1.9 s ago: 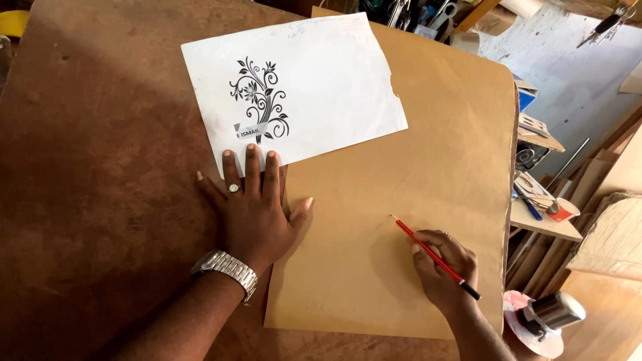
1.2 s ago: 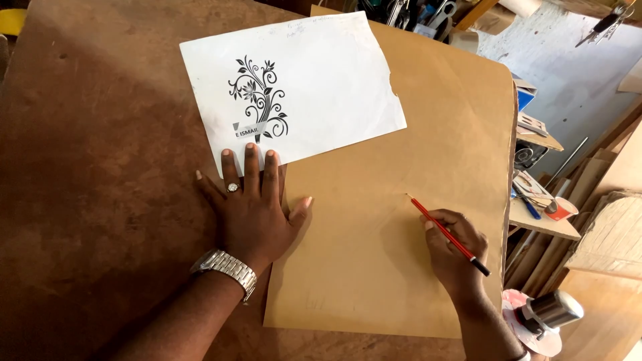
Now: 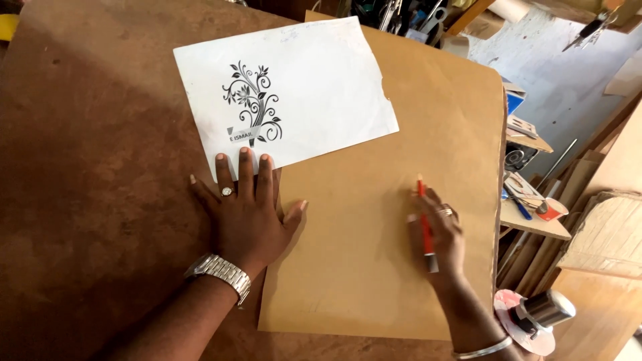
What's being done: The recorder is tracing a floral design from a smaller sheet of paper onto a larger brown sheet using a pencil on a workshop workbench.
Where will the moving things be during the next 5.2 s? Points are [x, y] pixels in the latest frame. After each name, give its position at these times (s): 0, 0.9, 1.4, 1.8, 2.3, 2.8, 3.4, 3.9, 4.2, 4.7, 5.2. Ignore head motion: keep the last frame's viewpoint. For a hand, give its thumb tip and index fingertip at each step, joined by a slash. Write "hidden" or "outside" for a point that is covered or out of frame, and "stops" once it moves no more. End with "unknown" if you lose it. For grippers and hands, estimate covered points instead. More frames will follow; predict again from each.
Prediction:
red pencil with black end: [426, 225] [429, 188] [404, 219] [419, 237] [422, 247] [400, 263] [356, 246] stops
white sheet with floral design: [287, 96] [303, 97] [299, 99] [312, 158] [313, 160] [350, 193] stops
large brown paper sheet: [385, 183] [395, 180] [395, 173] [378, 167] [380, 170] [363, 155] stops
left hand: [301, 204]/[265, 159] [304, 208]/[272, 157] [299, 210]/[267, 162] [294, 263]/[268, 214] [292, 263]/[275, 220] [314, 301]/[308, 247] [314, 294]/[306, 246] stops
right hand: [421, 212]/[422, 193] [413, 200]/[413, 166] [380, 220]/[414, 194] [392, 237]/[423, 209] [403, 241]/[423, 220] [378, 244]/[367, 227] [327, 222]/[329, 217] stops

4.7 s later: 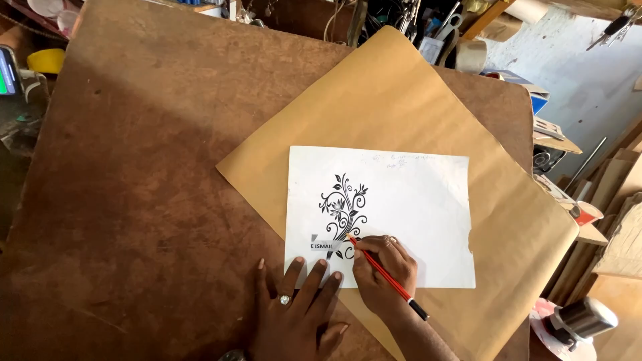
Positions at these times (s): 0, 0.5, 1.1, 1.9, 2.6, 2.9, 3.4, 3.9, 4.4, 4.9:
red pencil with black end: [387, 277] [385, 278] [388, 278] [397, 279] [494, 294] [473, 294] [465, 291] stops
right hand: [360, 252]/[361, 246] [358, 251]/[359, 247] [360, 250]/[361, 246] [367, 249]/[369, 245] [475, 259]/[482, 254] [455, 268]/[461, 254] [450, 266]/[457, 251] stops

